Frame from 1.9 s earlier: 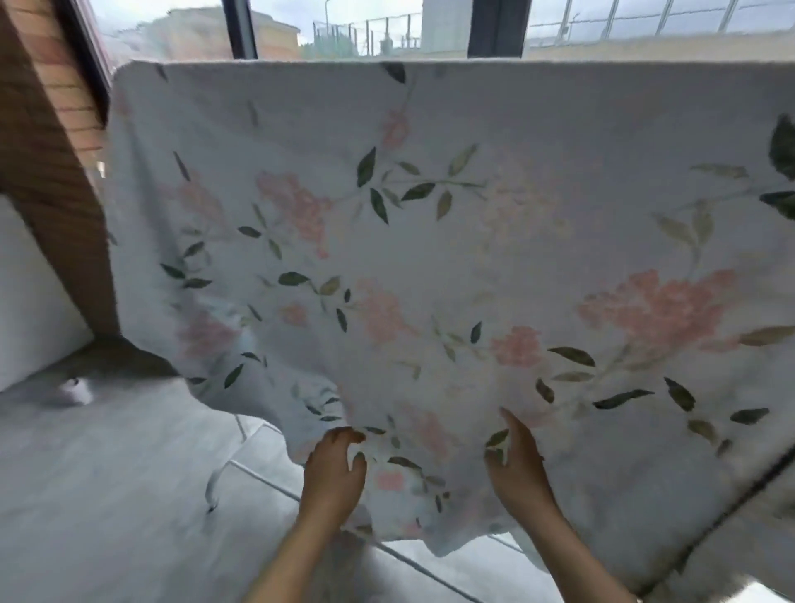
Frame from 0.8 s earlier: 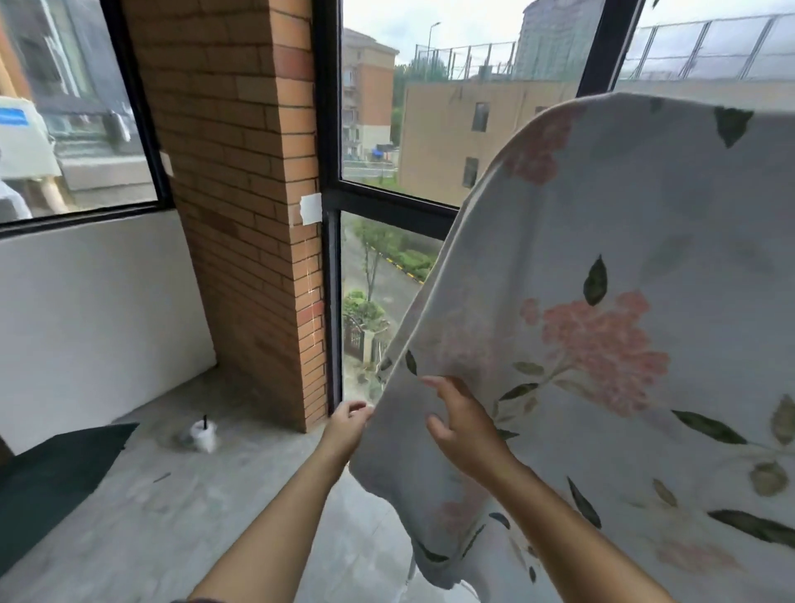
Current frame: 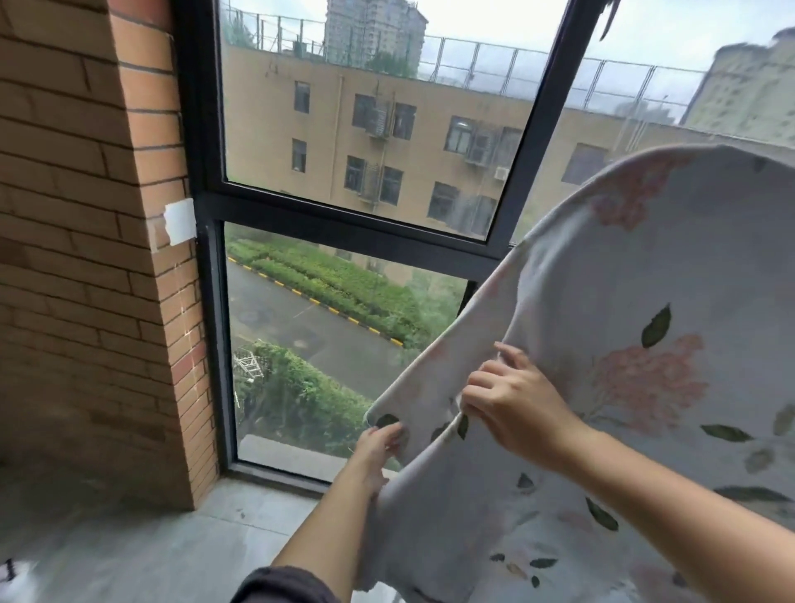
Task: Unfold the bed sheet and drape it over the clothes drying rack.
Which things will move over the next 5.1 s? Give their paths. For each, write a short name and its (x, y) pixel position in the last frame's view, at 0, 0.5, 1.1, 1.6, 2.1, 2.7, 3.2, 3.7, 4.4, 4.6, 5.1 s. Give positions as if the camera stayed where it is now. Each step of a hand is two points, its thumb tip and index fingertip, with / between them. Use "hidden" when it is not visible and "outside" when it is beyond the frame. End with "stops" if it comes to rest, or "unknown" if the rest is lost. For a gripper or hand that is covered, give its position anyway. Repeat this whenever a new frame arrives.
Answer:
white floral bed sheet: (609, 373) (598, 433) (543, 275) (534, 277) (593, 321) (620, 348) (550, 214) (599, 313) (611, 309) (550, 225) (613, 315)
left hand: (410, 424)/(407, 432) (390, 379)/(418, 416) (436, 170)/(444, 164) (386, 163)/(397, 172) (410, 245)/(393, 215) (356, 185)/(391, 202) outside (419, 211)/(437, 233) (404, 136)/(420, 126) outside (400, 225)/(392, 231)
right hand: (483, 410)/(481, 416) (500, 224)/(479, 231) outside (531, 118)/(525, 136) (542, 173)/(551, 173) (582, 173)/(578, 180) outside (588, 106)/(579, 118) (635, 140)/(615, 150) (706, 1)/(678, 12) (609, 120)/(603, 134)

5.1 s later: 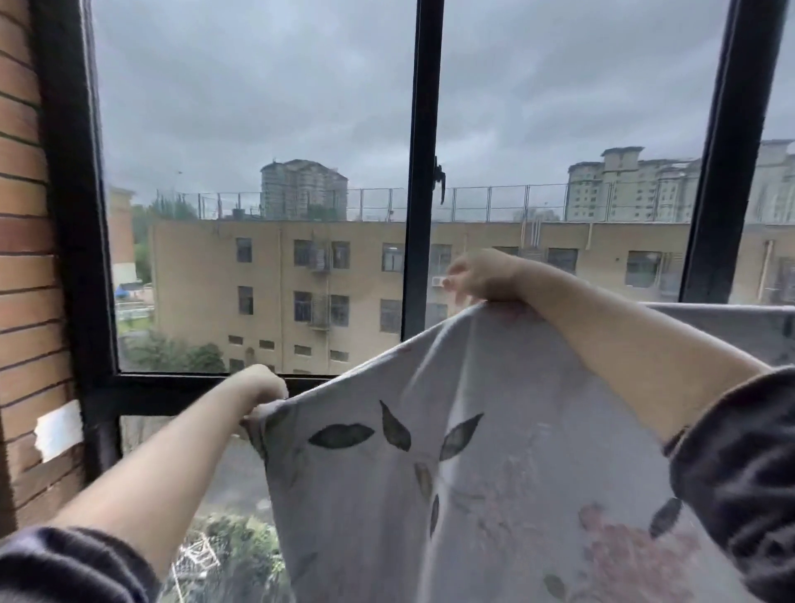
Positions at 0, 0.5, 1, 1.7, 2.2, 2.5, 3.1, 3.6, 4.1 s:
white floral bed sheet: (509, 460) (702, 513) outside (736, 472) (736, 472) (736, 472) (736, 472) outside outside
left hand: (281, 405)/(273, 413) (525, 308)/(504, 301) (662, 296)/(623, 313) outside outside outside outside outside outside
right hand: (444, 281)/(447, 288) (624, 292)/(611, 299) outside outside outside outside outside outside outside

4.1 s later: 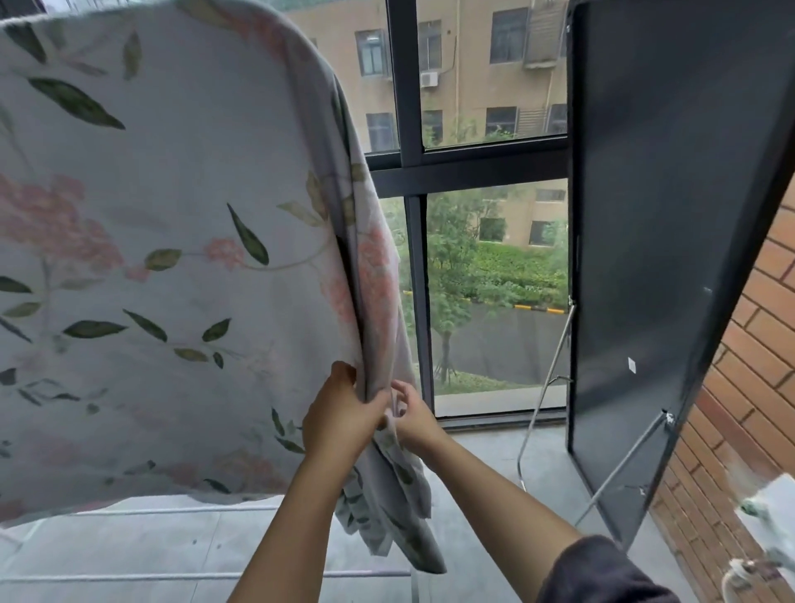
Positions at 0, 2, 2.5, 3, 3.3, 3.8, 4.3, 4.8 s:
white floral bed sheet: (199, 274) hidden hidden (368, 301) (280, 281) (223, 288) (117, 282) (271, 258)

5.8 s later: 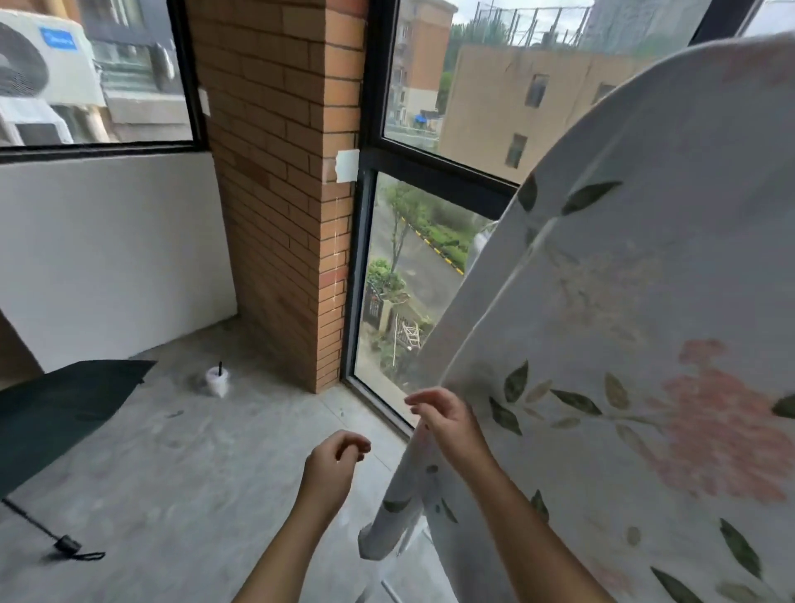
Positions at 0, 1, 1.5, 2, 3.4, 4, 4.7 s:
white floral bed sheet: (609, 336) (593, 330) (677, 341) (683, 340) (583, 265) (563, 267) (535, 223)
left hand: (352, 448)/(371, 450) (393, 114)/(442, 163) (447, 175)/(431, 245) (440, 116)/(475, 143) (379, 53)/(364, 44) (353, 54)/(342, 44) outside
right hand: (417, 407)/(403, 403) (442, 172)/(423, 167) (520, 138)/(512, 133) (568, 114)/(566, 93) (551, 84)/(546, 102) (490, 114)/(497, 128) (509, 27)/(501, 49)

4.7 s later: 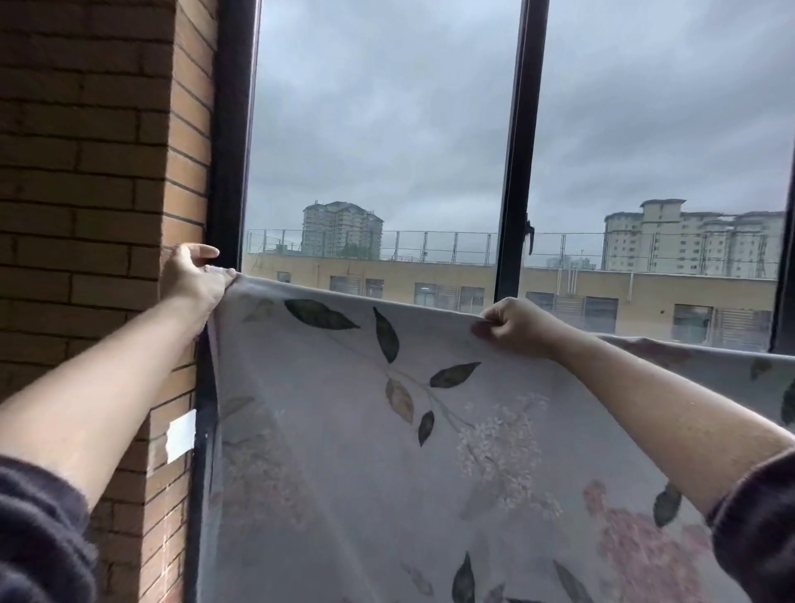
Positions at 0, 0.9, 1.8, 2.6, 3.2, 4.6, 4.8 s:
white floral bed sheet: (472, 448) (660, 566) (689, 561) outside outside outside outside
left hand: (235, 269)/(218, 253) (355, 544)/(333, 496) outside outside outside outside outside
right hand: (472, 327)/(486, 349) (531, 569)/(502, 523) outside outside outside outside outside

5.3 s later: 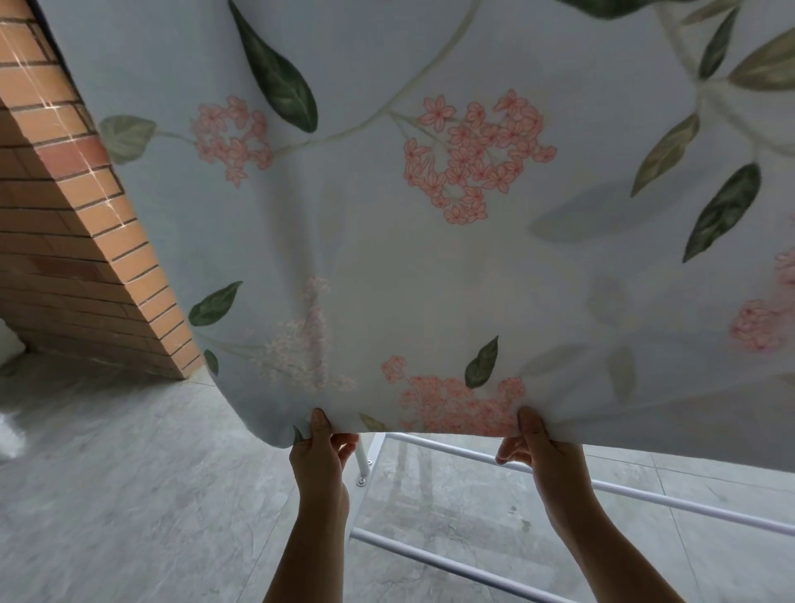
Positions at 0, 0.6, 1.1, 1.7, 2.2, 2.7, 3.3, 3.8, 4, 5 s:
white floral bed sheet: (447, 224) (705, 205) (775, 219) outside outside outside outside outside outside hidden
left hand: (319, 406)/(326, 405) (615, 412)/(595, 388) (707, 407)/(698, 406) (660, 412)/(669, 417) (672, 424)/(681, 425) outside outside outside outside outside
right hand: (519, 409)/(505, 429) outside outside outside outside outside outside outside outside unknown

